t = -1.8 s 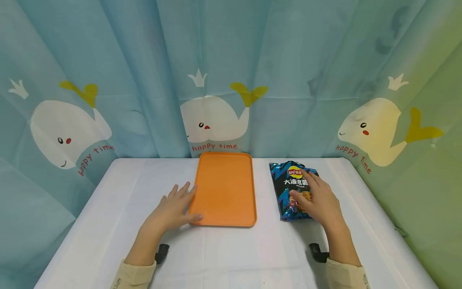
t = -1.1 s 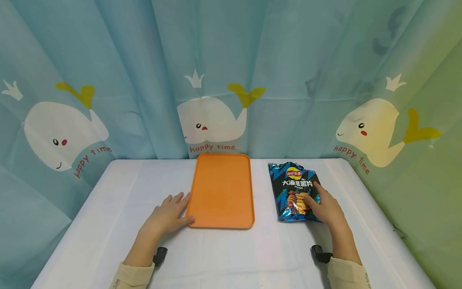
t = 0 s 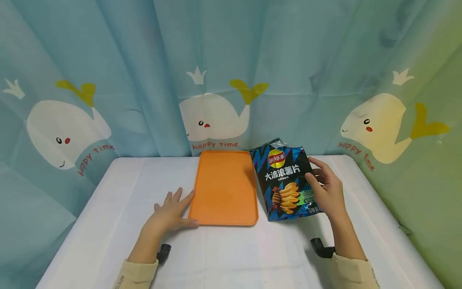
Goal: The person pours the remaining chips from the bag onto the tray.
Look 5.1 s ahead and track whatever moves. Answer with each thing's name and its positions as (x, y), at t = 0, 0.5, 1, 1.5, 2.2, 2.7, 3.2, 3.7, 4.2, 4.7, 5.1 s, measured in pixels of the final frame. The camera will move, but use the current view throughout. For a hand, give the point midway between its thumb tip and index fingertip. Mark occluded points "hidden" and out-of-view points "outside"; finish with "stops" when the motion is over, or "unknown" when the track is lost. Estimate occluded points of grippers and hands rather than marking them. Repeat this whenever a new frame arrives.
blue Lay's chip bag: (285, 181) (271, 175) (259, 177) (255, 176) (253, 175) (258, 173) (256, 175) (257, 172) (263, 174) stops
right hand: (308, 165) (285, 158) (259, 155) (245, 154) (237, 154) (237, 152) (237, 152) (239, 151) stops

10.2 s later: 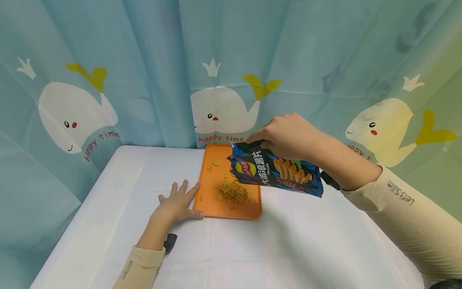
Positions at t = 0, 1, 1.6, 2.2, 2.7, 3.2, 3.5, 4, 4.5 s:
right hand: (254, 145) (254, 148) (249, 149) stops

